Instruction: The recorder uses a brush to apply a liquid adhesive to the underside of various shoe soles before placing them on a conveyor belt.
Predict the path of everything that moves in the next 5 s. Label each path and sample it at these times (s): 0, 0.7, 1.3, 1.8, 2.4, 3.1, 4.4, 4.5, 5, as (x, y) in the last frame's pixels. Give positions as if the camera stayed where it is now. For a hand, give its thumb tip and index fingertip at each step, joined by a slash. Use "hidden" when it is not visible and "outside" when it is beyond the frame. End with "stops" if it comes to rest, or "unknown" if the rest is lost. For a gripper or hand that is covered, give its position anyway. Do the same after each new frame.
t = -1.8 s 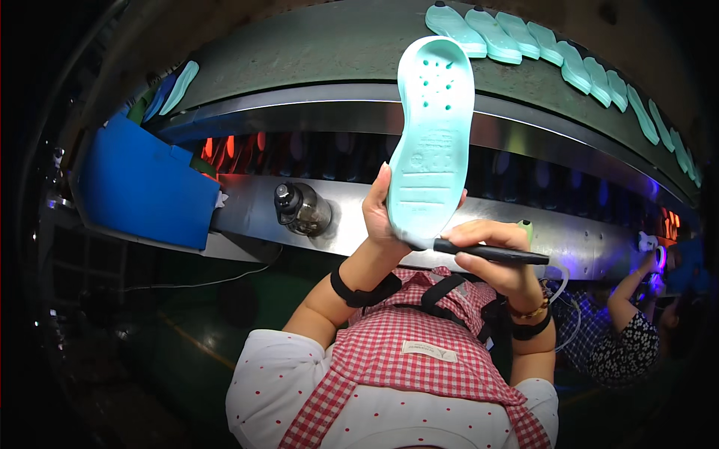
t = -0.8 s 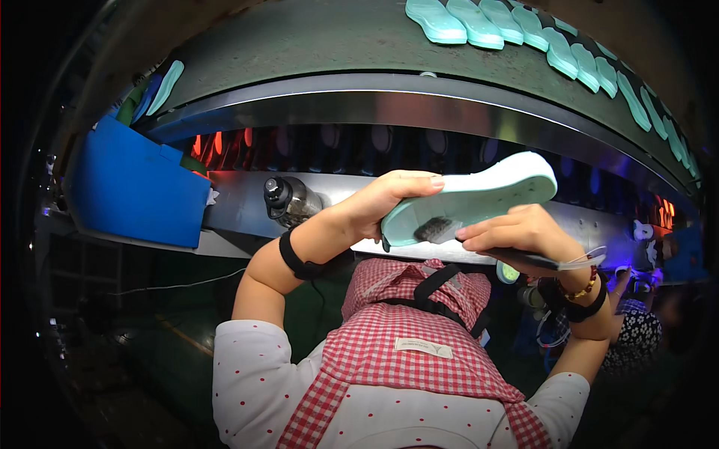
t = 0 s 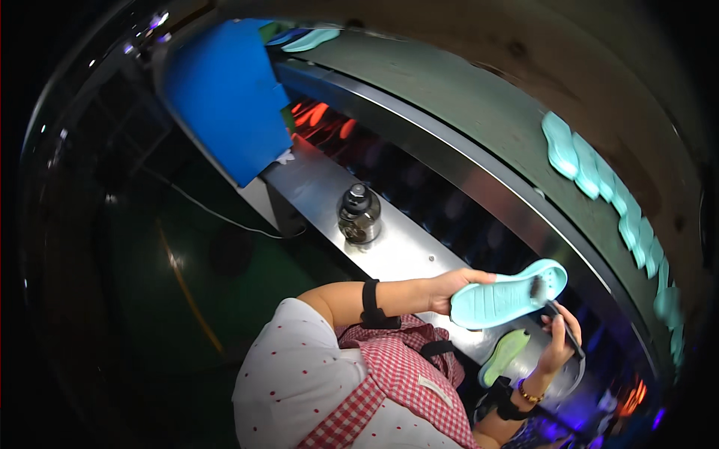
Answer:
black-handled glue brush: (558, 315) (537, 321) (527, 363) (542, 341) (537, 301) (533, 320) (532, 358) (532, 351) (523, 375)
mint green shoe sole: (508, 297) (357, 38) stops
mint green shoe sole: (559, 145) (559, 145) (552, 142) (522, 231) (496, 304) (503, 302) (523, 262) (528, 261) (554, 319)
left hand: (496, 276)/(511, 291) (400, 63)/(415, 64) (551, 177)/(546, 170) (471, 244)/(488, 235) (484, 257)/(519, 289) (487, 252)/(525, 285) (483, 215)/(543, 245) (492, 222)/(541, 248) (530, 301)/(534, 312)
right hand: (555, 317)/(555, 305) (544, 339)/(548, 323) (528, 370)/(535, 361) (542, 349)/(547, 335) (533, 300)/(535, 291) (524, 317)/(528, 305) (521, 363)/(527, 351) (529, 357)/(533, 346) (512, 377)/(518, 364)

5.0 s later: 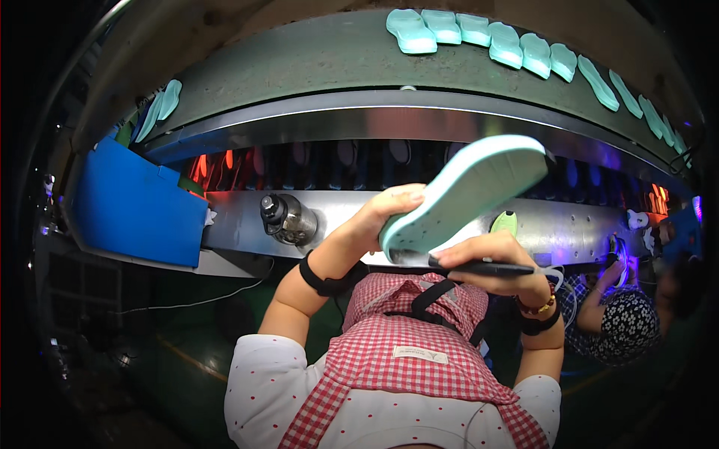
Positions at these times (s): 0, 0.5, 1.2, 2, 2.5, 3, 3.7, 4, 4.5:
black-handled glue brush: (470, 266) (490, 250) (476, 261) (449, 285) (471, 248) (477, 234) (489, 258) (504, 281) (514, 279)
mint green shoe sole: (463, 193) (445, 227) (385, 206) (394, 215) (377, 184) (423, 150) (460, 142) (476, 160) (469, 230)
left hand: (419, 194)/(444, 198) (410, 221)/(435, 221) (350, 173)/(406, 168) (339, 187)/(422, 175) (301, 178)/(384, 146) (368, 180)/(423, 157) (402, 185)/(431, 160) (418, 174)/(457, 168) (457, 219)/(473, 213)
right hand: (461, 274)/(454, 259) (484, 272)/(480, 259) (473, 269)/(473, 253) (433, 283)/(427, 270) (467, 266)/(463, 252) (484, 241)/(475, 226) (482, 268)/(476, 256) (486, 288)/(482, 274) (506, 280)/(494, 275)

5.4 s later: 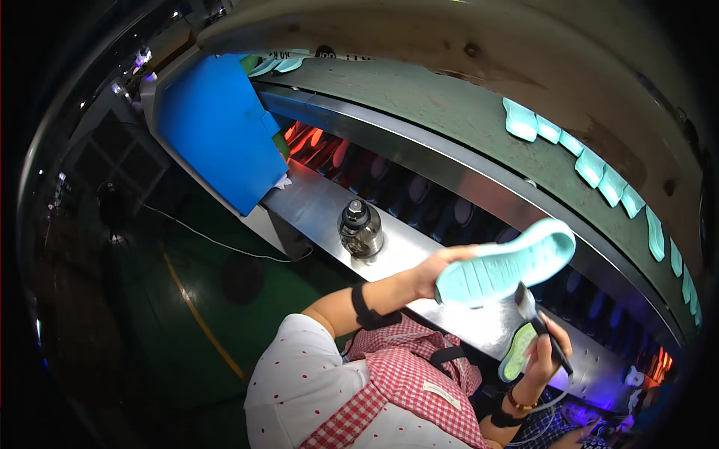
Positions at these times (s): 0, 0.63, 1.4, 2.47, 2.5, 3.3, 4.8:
black-handled glue brush: (543, 329) (538, 331) (542, 328) (499, 340) (502, 340) (525, 325) (533, 361)
mint green shoe sole: (506, 267) (342, 63) stops
mint green shoe sole: (520, 119) (520, 119) (486, 175) (476, 277) (477, 279) (490, 258) (530, 305)
left hand: (475, 247)/(499, 246) (504, 94)/(505, 81) (460, 195)/(462, 178) (459, 238)/(499, 258) (461, 240)/(501, 262) (456, 223)/(513, 237) (510, 283)/(518, 300)
right hand: (550, 334)/(555, 317) (536, 338)/(544, 323) (542, 340)/(547, 326) (491, 343)/(493, 331) (497, 339)/(499, 327) (516, 330)/(522, 316) (517, 365)/(519, 353)

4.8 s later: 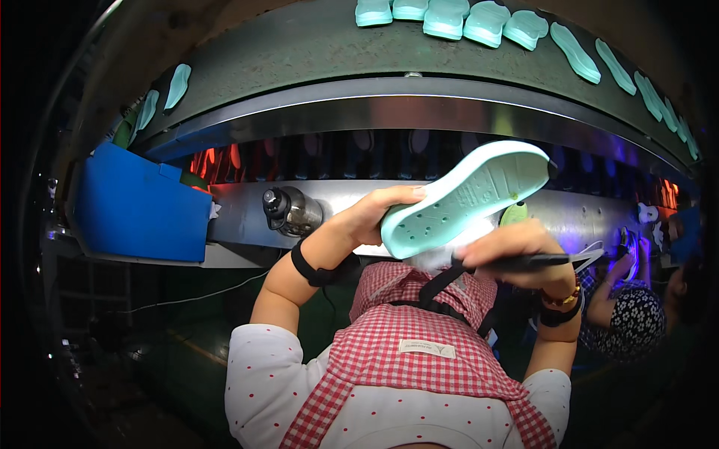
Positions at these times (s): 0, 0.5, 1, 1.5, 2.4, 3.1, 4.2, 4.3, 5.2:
black-handled glue brush: (494, 262) (496, 266) (487, 249) (465, 282) (473, 262) (473, 258) (488, 256) (487, 257) (518, 214)
mint green shoe sole: (465, 199) (439, 212) (403, 205) (391, 201) (370, 184) (413, 155) (453, 233) (450, 229) (285, 93)
left hand: (423, 191)/(450, 200) (395, 193)/(421, 202) (355, 160)/(420, 163) (333, 171)/(400, 158) (290, 161)/(380, 127) (363, 170)/(415, 152) (433, 210)/(447, 219) (430, 210)/(443, 216) (253, 104)/(299, 83)
right hand: (479, 273)/(472, 260) (493, 266)/(484, 256) (482, 259)/(480, 241) (459, 279)/(453, 267) (469, 271)/(464, 257) (462, 266)/(458, 253) (485, 273)/(473, 264) (486, 268)/(477, 258) (526, 225)/(520, 207)

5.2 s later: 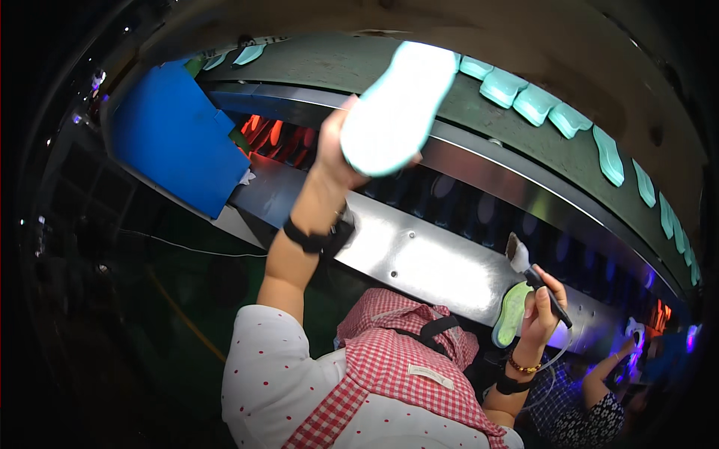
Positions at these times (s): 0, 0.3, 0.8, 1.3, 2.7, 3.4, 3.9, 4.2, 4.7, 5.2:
black-handled glue brush: (537, 282) (530, 290) (519, 304) (527, 286) (516, 301) (499, 313) (505, 311) (495, 332) (509, 332) (506, 348)
mint green shoe sole: (398, 109) (302, 47) stops
mint green shoe sole: (461, 67) (461, 67) (442, 76) (423, 130) (476, 268) (474, 225) (529, 224) (525, 281) (484, 303) (474, 269)
left hand: (354, 101)/(401, 103) (325, 45)/(345, 49) (439, 82)/(442, 58) (391, 171)/(400, 153) (439, 219)/(490, 235) (385, 192)/(472, 188) (466, 226)/(496, 226) (486, 261)/(500, 264) (461, 268)/(473, 279) (434, 209)/(458, 234)
right hand: (541, 293)/(540, 277) (533, 295)/(534, 280) (517, 307)/(523, 296) (527, 292)/(530, 278) (490, 309)/(493, 295) (494, 318)/(497, 304) (496, 317)/(497, 302) (487, 342)/(487, 329) (501, 343)/(502, 331) (498, 345)/(503, 332)

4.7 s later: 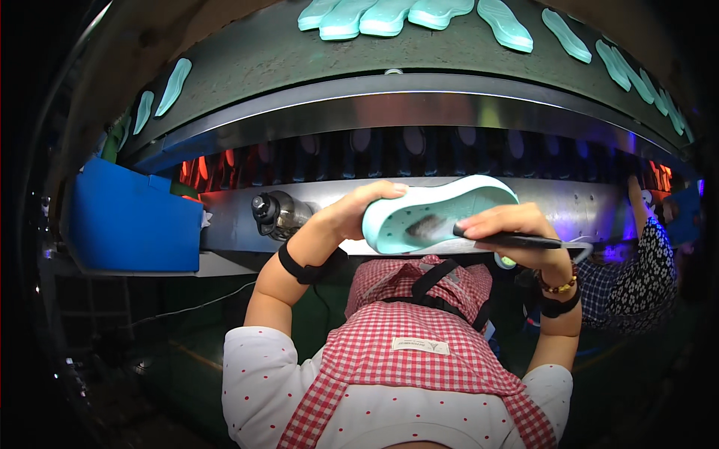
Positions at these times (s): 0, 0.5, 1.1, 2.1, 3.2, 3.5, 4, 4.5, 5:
black-handled glue brush: (483, 235) (487, 251) (456, 274) (478, 218) (470, 259) (481, 259) (501, 240) (482, 209) (479, 233)
mint green shoe sole: (438, 216) (403, 189) (386, 185) (372, 144) (429, 119) (460, 191) (442, 201) (446, 184) (417, 192)
left hand: (400, 193)/(426, 200) (347, 151)/(388, 165) (335, 159)/(399, 150) (301, 125)/(381, 103) (367, 130)/(418, 123) (428, 173)/(451, 180) (423, 183)/(439, 187) (411, 179)/(438, 185) (379, 186)/(408, 185)
right hand: (482, 249)/(473, 237) (478, 253)/(473, 237) (443, 267)/(439, 256) (474, 239)/(468, 224) (461, 265)/(453, 250) (477, 262)/(461, 255) (494, 247)/(484, 235) (476, 211)/(469, 200) (484, 233)/(475, 220)

